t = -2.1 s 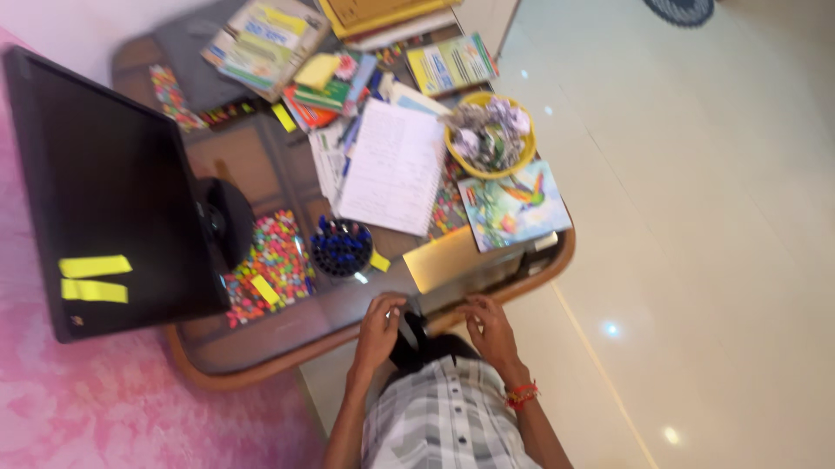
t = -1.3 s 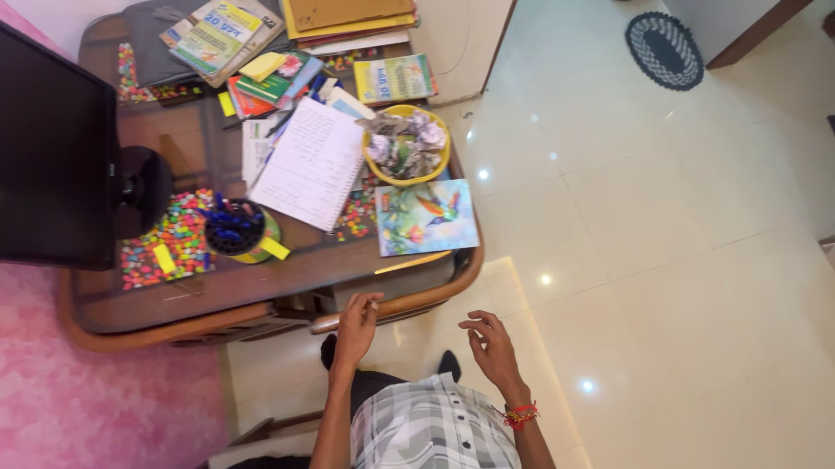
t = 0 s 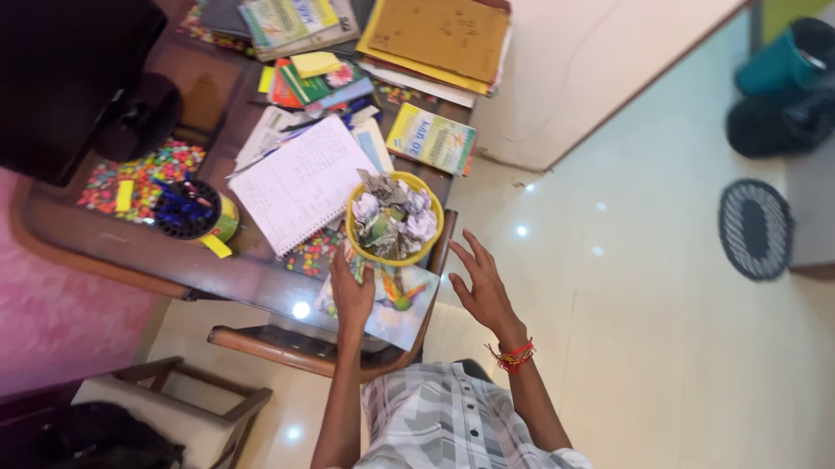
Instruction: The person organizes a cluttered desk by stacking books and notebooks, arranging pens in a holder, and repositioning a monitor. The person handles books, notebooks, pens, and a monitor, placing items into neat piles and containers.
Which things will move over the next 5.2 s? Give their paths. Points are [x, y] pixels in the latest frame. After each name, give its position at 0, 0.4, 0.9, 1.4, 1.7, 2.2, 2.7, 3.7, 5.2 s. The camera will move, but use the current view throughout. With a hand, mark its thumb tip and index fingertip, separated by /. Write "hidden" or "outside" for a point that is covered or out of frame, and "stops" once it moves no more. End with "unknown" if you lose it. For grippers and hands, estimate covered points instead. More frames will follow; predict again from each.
yellow basket of crumpled paper: [394, 218] [392, 205] [395, 198] [406, 200] [413, 204] [421, 176] stops
yellow '20 Prashn' book: [290, 17] [290, 17] [290, 17] [290, 17] [290, 17] [290, 17] [292, 42] [358, 41] [440, 110]
left hand: [369, 267]/[341, 245] [392, 235]/[360, 225] [425, 208]/[389, 209] [423, 196]/[391, 190] [415, 190]/[388, 185] [402, 106]/[373, 106] [417, 48]/[393, 41] outside [474, 107]/[463, 111]
right hand: [452, 277]/[452, 243] [460, 205]/[458, 168] [465, 163]/[454, 151] [469, 116]/[455, 117] [454, 66]/[439, 67] outside outside outside [474, 65]/[462, 55]

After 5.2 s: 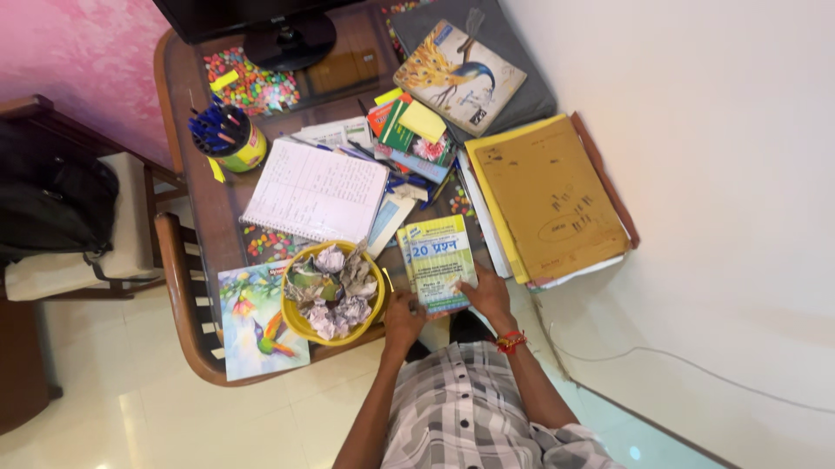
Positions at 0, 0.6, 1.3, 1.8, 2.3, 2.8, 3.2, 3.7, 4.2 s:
peacock cover notebook: [459, 77] [459, 77] [470, 76] [510, 128] [511, 115] [516, 113] [526, 131] [503, 173] [498, 228]
left hand: [424, 308]/[416, 298] [481, 210]/[464, 184] [495, 167]/[485, 149] [485, 171]/[468, 152] [500, 174]/[487, 166] [483, 113]/[464, 78] [492, 144]/[474, 131] [487, 207]/[472, 204] [438, 284]/[412, 273]
right hand: [457, 284]/[463, 265] [500, 155]/[504, 145] [496, 97]/[506, 102] [574, 125]/[568, 131] [558, 133]/[582, 118] [537, 147]/[553, 136] [545, 151]/[562, 139] [533, 183]/[545, 159] [529, 244]/[541, 222]

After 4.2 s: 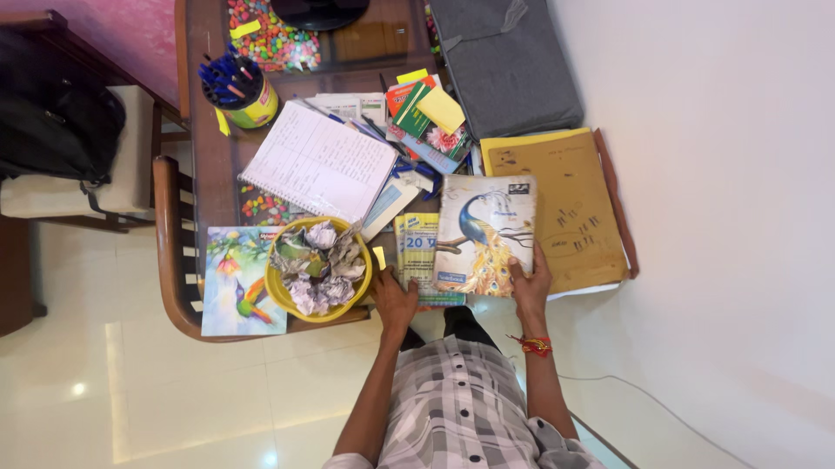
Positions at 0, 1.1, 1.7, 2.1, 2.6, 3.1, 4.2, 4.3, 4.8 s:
yellow '20 Prashn' book: [423, 259] [439, 255] [441, 251] [453, 259] [449, 257] [559, 219] [566, 200] stops
yellow '20 Prashn' book: [399, 248] [408, 239] [411, 235] hidden hidden hidden hidden hidden hidden
peacock cover notebook: [485, 236] [543, 209] [526, 166] stops
red Hindi book: hidden hidden hidden [445, 246] [445, 246] [445, 246] [460, 246] [470, 234] [579, 193]
left hand: [416, 279]/[393, 264] [436, 283]/[408, 258] [436, 276]/[421, 260] [433, 287]/[424, 268] [442, 282]/[427, 259] [540, 246]/[525, 209] [439, 246]/[430, 242] [446, 238]/[437, 230] [547, 212]/[535, 195]
right hand: [511, 258]/[528, 238] [571, 231]/[597, 219] [503, 258]/[509, 234] [470, 267]/[477, 241] [477, 264]/[479, 249] [580, 224]/[605, 199] [472, 244]/[479, 234] [485, 237]/[489, 222] [592, 197]/[613, 173]

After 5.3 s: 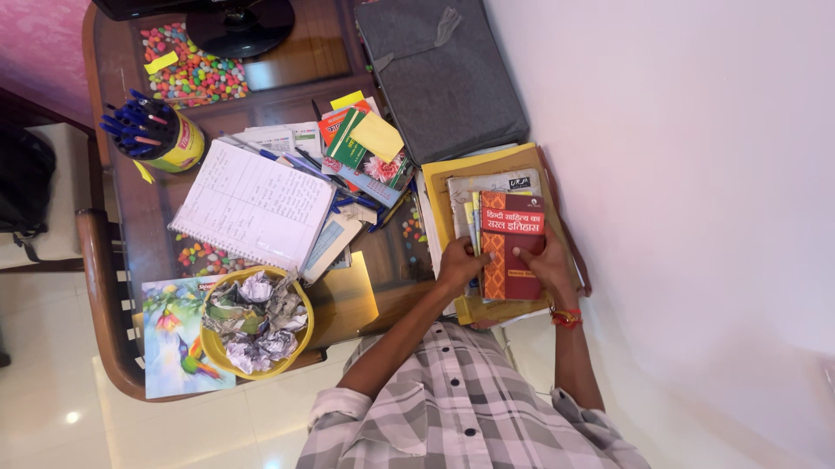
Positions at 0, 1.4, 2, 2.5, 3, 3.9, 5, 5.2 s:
green book with pink flowers: [365, 147] [365, 147] [365, 147] [361, 149] [367, 166] [380, 278] [410, 229] [409, 230]
light blue Hindi book: [369, 186] [369, 186] [369, 186] [369, 186] [369, 186] [369, 186] [368, 187] [369, 221]
left hand: [491, 257]/[480, 245] [489, 258]/[464, 229] [380, 211]/[370, 198] [376, 213]/[366, 194] [364, 199]/[356, 186] [340, 276]/[342, 259] [360, 221]/[332, 211] [355, 254]/[324, 230]
right hand: [513, 249]/[530, 218] [524, 222]/[531, 203] [390, 197]/[394, 171] [387, 193]/[382, 169] [370, 211]/[367, 194] [393, 289]/[377, 260] [410, 253]/[412, 242] [409, 252]/[411, 240]

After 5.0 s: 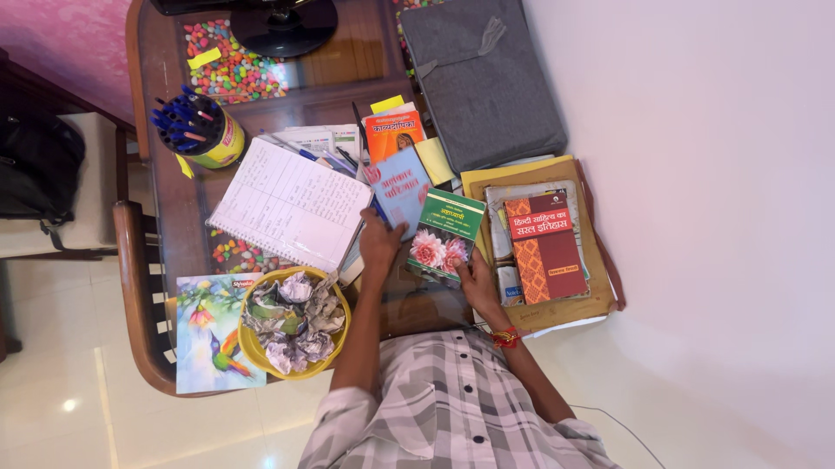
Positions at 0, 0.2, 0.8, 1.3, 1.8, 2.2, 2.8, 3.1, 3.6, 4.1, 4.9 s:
green book with pink flowers: [445, 234] [443, 234] [413, 247] [414, 298] [422, 302] [459, 279] [573, 246] [573, 248] [548, 229] stops
light blue Hindi book: [403, 190] [402, 224] [412, 204] [413, 279] [419, 283] [438, 244] hidden hidden hidden hidden hidden
orange book with woman's picture: [395, 135] [395, 135] [395, 135] [395, 135] [395, 135] [395, 135] [395, 135] [395, 135] [395, 135] [389, 143] [419, 223]
left hand: [406, 225]/[377, 213] [398, 258]/[367, 232] [400, 271]/[385, 251] [392, 297]/[386, 276] [402, 299]/[396, 277] [456, 306]/[431, 277] [538, 271]/[522, 237] [538, 271]/[522, 237] [449, 240]/[441, 222] [403, 191]/[403, 163] [407, 264]/[416, 248]
right hand: [455, 259]/[456, 249] [453, 258]/[454, 246] [435, 266]/[446, 232] [438, 289]/[432, 265] [449, 294]/[436, 270] [492, 283]/[492, 263] [576, 257]/[588, 240] [573, 258]/[586, 243] [513, 266]/[526, 243] [426, 245]/[433, 213] [440, 226]/[430, 216]

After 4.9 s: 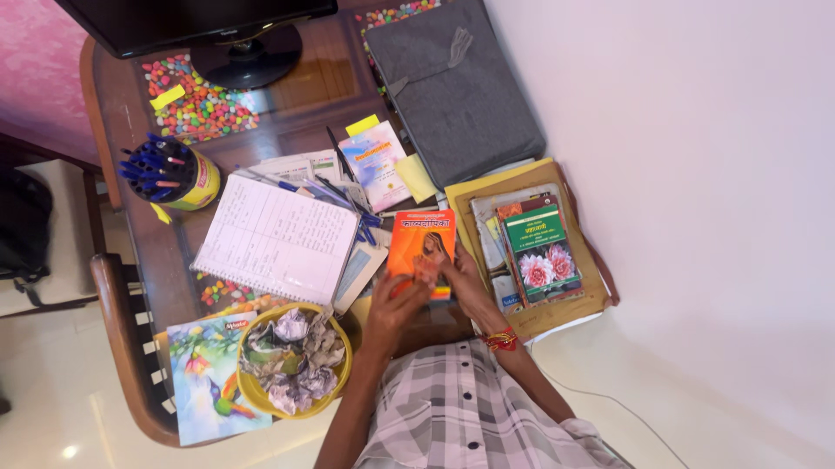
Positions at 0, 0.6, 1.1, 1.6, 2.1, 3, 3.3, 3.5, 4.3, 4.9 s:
orange book with woman's picture: [423, 254] [434, 299] [551, 260] [560, 261] [566, 268] stops
small pastel pink and blue book: [377, 165] [377, 165] [377, 165] [377, 165] [377, 165] [391, 169] [407, 182] [413, 187] [437, 318] [445, 339]
left hand: [417, 301]/[425, 284] [411, 314]/[412, 295] [534, 290]/[526, 251] [542, 291]/[531, 252] [422, 229]/[411, 212] [380, 180]/[365, 169] [393, 188]/[375, 175] [394, 196]/[377, 177] [404, 335]/[404, 313] [411, 350]/[408, 324]
right hand: [444, 255]/[433, 245] [454, 302]/[454, 286] [583, 271]/[597, 250] [569, 264]/[599, 246] [530, 260]/[546, 232] [397, 169]/[419, 134] [416, 179]/[423, 174] [428, 195]/[434, 190] [466, 319]/[452, 299] [466, 337]/[456, 319]

